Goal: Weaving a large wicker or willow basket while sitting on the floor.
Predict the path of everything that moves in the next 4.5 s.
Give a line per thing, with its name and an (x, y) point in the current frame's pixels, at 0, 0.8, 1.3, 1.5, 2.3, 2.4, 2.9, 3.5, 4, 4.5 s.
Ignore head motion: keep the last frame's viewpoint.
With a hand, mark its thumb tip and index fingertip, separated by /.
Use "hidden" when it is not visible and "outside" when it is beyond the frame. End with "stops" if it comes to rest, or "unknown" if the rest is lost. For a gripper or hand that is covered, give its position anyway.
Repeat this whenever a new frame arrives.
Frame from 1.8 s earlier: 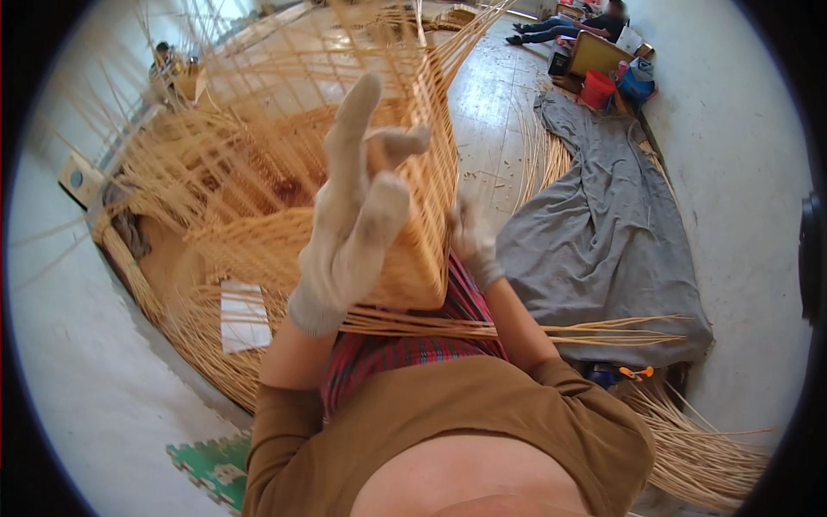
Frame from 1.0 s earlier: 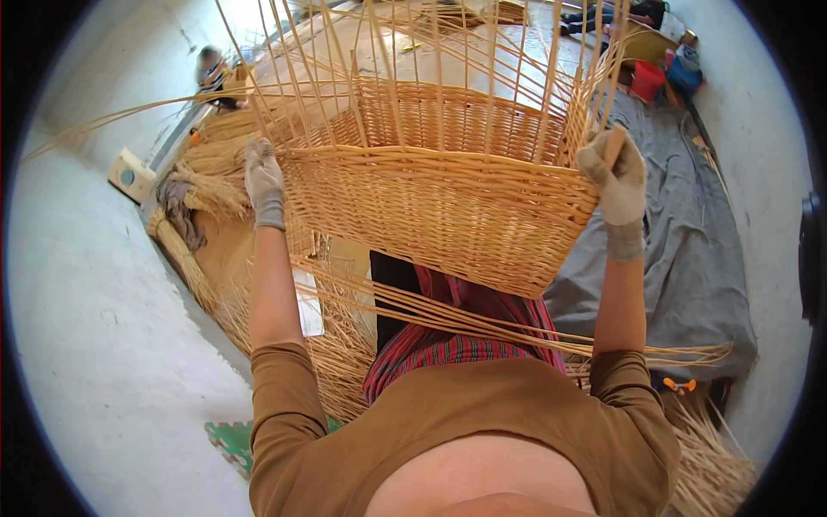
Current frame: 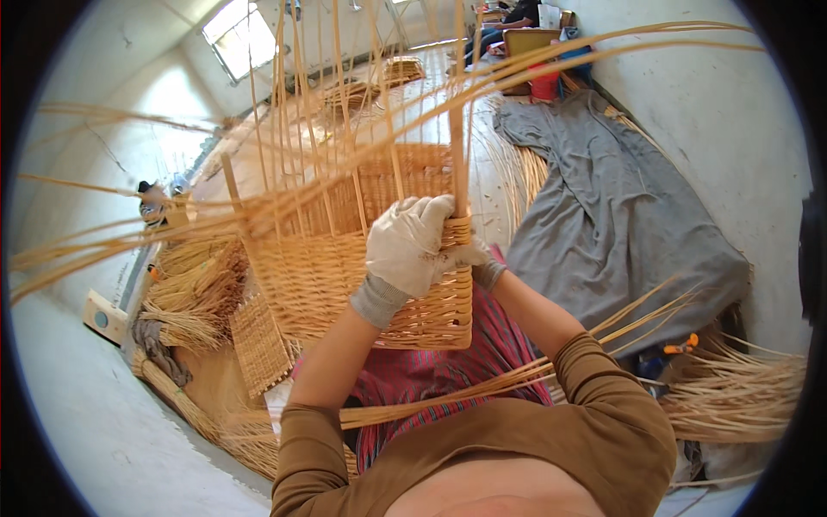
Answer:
rectangular wicker basket: (362, 252) (384, 276) (383, 278) (383, 283) (388, 276) (382, 278) (387, 279) (376, 279) stops
long willow rod: hidden hidden hidden hidden hidden hidden hidden (469, 193) (535, 191) (520, 185)
left hand: (483, 263)/(445, 206) (348, 237)/(323, 221) (320, 246)/(325, 246) (326, 246)/(333, 246) (368, 294)/(354, 270) (365, 299)/(351, 271) (361, 302)/(345, 274) (352, 337)/(353, 336) (417, 314)/(415, 313) (389, 288)/(372, 271)
right hand: (464, 223)/(435, 230) (433, 267)/(439, 244) (341, 207)/(360, 198) (275, 199)/(282, 181) (427, 241)/(426, 224) (419, 242)/(419, 225) (453, 402)/(452, 395) (542, 206)/(545, 203) (474, 250)/(474, 243) (488, 208)/(488, 205)

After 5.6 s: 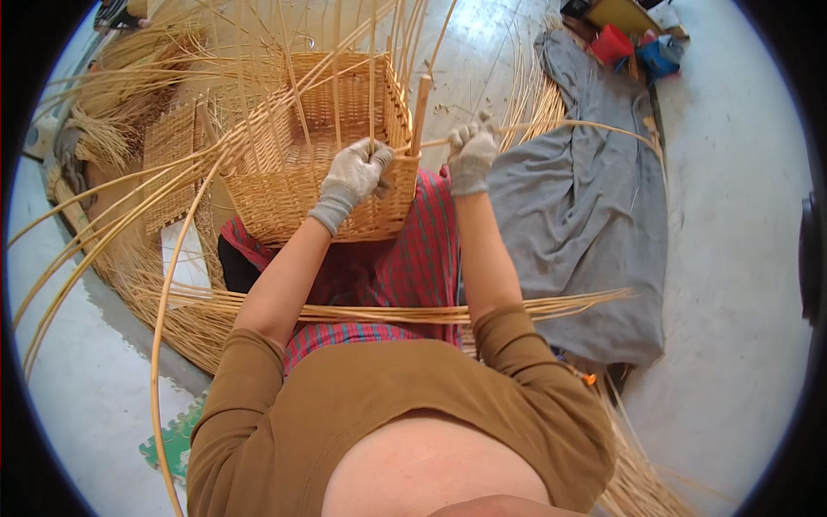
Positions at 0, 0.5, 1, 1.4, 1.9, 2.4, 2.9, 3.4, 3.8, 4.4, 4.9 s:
long willow rod: (543, 124) (564, 137) (222, 206) (350, 55) (448, 56) stops
long willow rod: hidden hidden hidden hidden hidden (554, 249) (514, 203) (544, 158) (540, 163) (542, 144) (347, 18)
left hand: (390, 148)/(389, 152) (418, 161)/(409, 107) (366, 149)/(349, 123) (379, 52)/(375, 57) (323, 230)/(329, 219) (310, 232)/(318, 224) (361, 215)/(353, 211) (325, 209)/(325, 204) (322, 198)/(323, 188) (317, 161)/(313, 135) (367, 140)/(365, 155)
right hand: (495, 122)/(481, 116) (532, 144)/(502, 139) (426, 117)/(430, 98) (380, 140)/(406, 132) (396, 163)/(410, 153) (389, 256)/(392, 250) (372, 237)/(371, 235) (473, 159)/(468, 151) (475, 167)/(479, 159) (466, 148)/(469, 143) (355, 46)/(352, 29)

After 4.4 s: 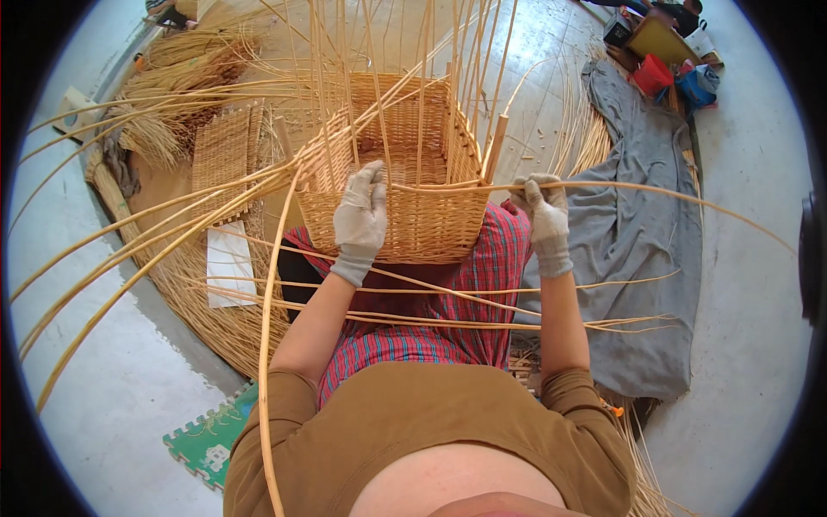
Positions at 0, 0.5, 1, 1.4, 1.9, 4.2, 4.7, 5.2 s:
long willow rod: (594, 184) (419, 47) (628, 200) (619, 206) stops
long willow rod: hidden hidden hidden hidden (530, 307) (577, 227) (587, 208) (436, 76)
left hand: (387, 185)/(385, 160) (436, 170)/(431, 183) (441, 173)/(434, 184) (378, 239)/(384, 222) (372, 268)/(367, 265) (366, 208)/(350, 179) (379, 184)/(365, 160) (416, 177)/(406, 187)
right hand: (527, 184)/(530, 180) (430, 77)/(427, 59) (557, 186)/(539, 175) (482, 76)/(492, 61) (421, 268)/(421, 266) (545, 214)/(551, 208) (515, 194)/(516, 189) (444, 98)/(447, 80)

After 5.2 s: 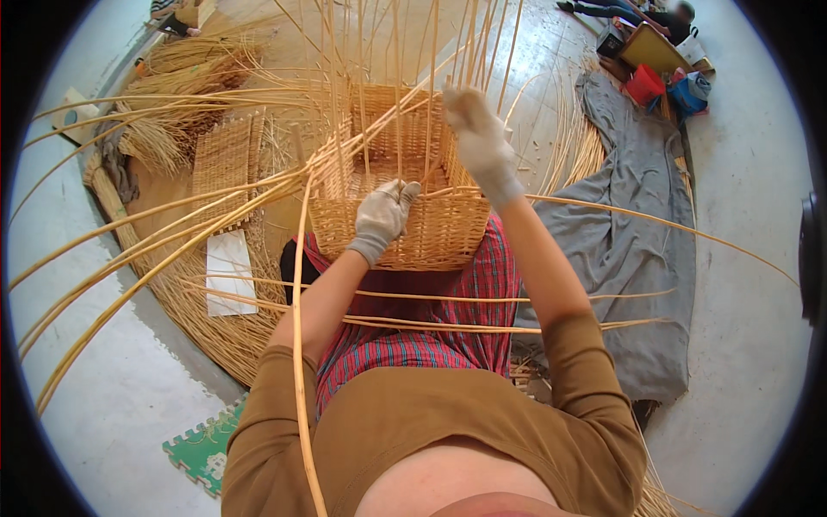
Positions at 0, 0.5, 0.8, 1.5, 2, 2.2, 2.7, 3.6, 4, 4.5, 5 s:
long willow rod: (620, 211) (620, 211) (620, 211) (529, 157) (581, 211) (613, 213) (289, 192) (532, 96) (496, 112) hidden hidden
long willow rod: (452, 90) (610, 209) (585, 186) (625, 240) (582, 267) (616, 257) (619, 224) stops
long willow rod: hidden hidden hidden hidden hidden hidden hidden hidden (516, 303) (536, 224) (574, 213)
left hand: (420, 187)/(409, 197) (423, 177)/(414, 194) (397, 162)/(396, 159) (471, 186)/(462, 188) (478, 208)/(481, 159) (477, 207)/(487, 160) (467, 200)/(459, 181) (541, 213)/(558, 169) (367, 293)/(362, 291) (371, 253)/(359, 256) (359, 223)/(355, 206)
right hand: (449, 111)/(452, 94) (522, 203)/(514, 195) (539, 184)/(551, 180) (521, 187)/(529, 180) (512, 196)/(519, 196) (547, 207)/(555, 207) (443, 204)/(414, 200) (472, 172)/(488, 169) (416, 269)/(423, 236) (484, 262)/(486, 249) (511, 216)/(519, 210)

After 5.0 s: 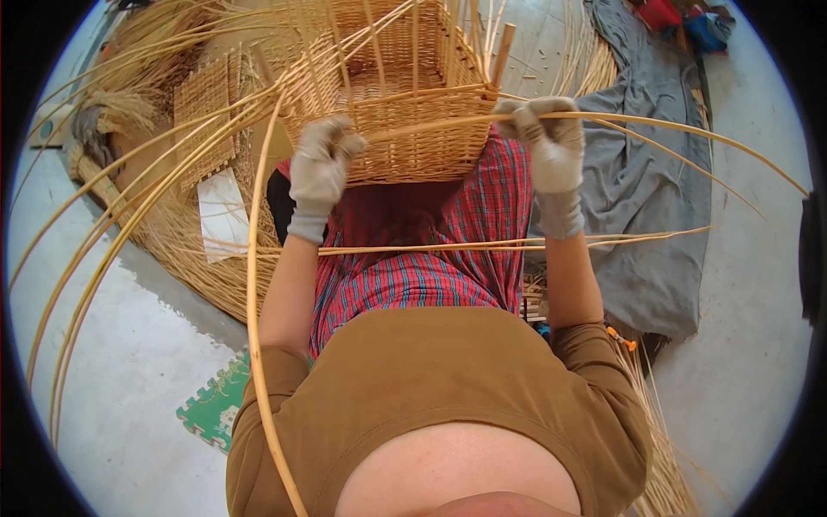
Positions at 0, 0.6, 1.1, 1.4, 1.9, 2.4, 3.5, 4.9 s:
long willow rod: (594, 116) (564, 106) (404, 35) (496, 65) (589, 93) (451, 11) (633, 110) (633, 110)
long willow rod: hidden hidden hidden hidden hidden hidden (516, 170) (592, 140)
left hand: (345, 136)/(339, 118) (329, 123)/(310, 94) (374, 92)/(375, 105) (379, 87)/(373, 104) (371, 66)/(365, 77) (427, 72)/(417, 92) (369, 202)/(362, 196) (415, 189)/(411, 171)
right hand: (519, 115)/(529, 109) (493, 97)/(496, 96) (406, 5)/outside (477, 55)/(486, 35) (514, 75)/(511, 76) outside (524, 237)/(520, 234) (539, 141)/(527, 141)

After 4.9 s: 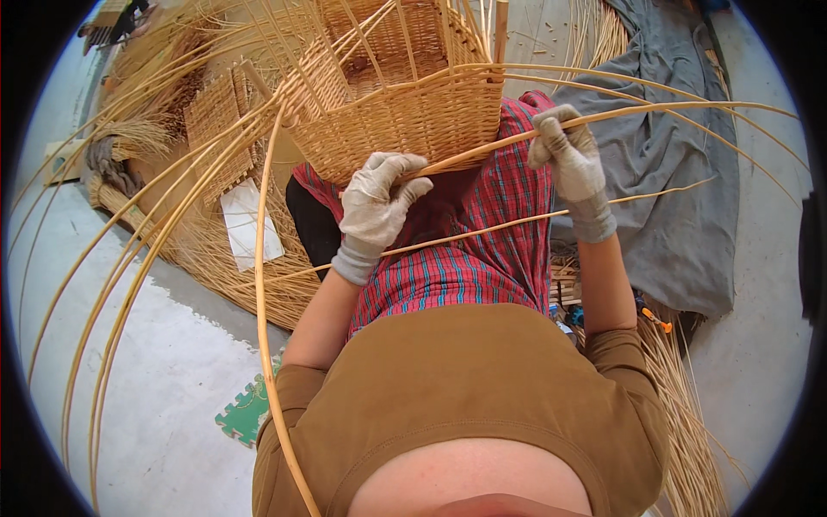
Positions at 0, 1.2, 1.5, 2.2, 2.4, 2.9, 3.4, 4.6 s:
long willow rod: (607, 114) (555, 95) (551, 67) (541, 53) (543, 75) (539, 84) (542, 67) outside
left hand: (428, 184)/(422, 165) (292, 127)/(288, 118) (292, 133)/(285, 114) (288, 125)/(287, 118) (292, 125)/(287, 115) (290, 129)/(284, 118) (290, 127)/(281, 119) (353, 90)/(354, 104)
right hand: (551, 120)/(539, 121) (476, 95)/(475, 92) (472, 80)/(473, 77) (457, 68)/(463, 69) (457, 84)/(466, 82) (446, 82)/(458, 81) (449, 81)/(451, 78) outside

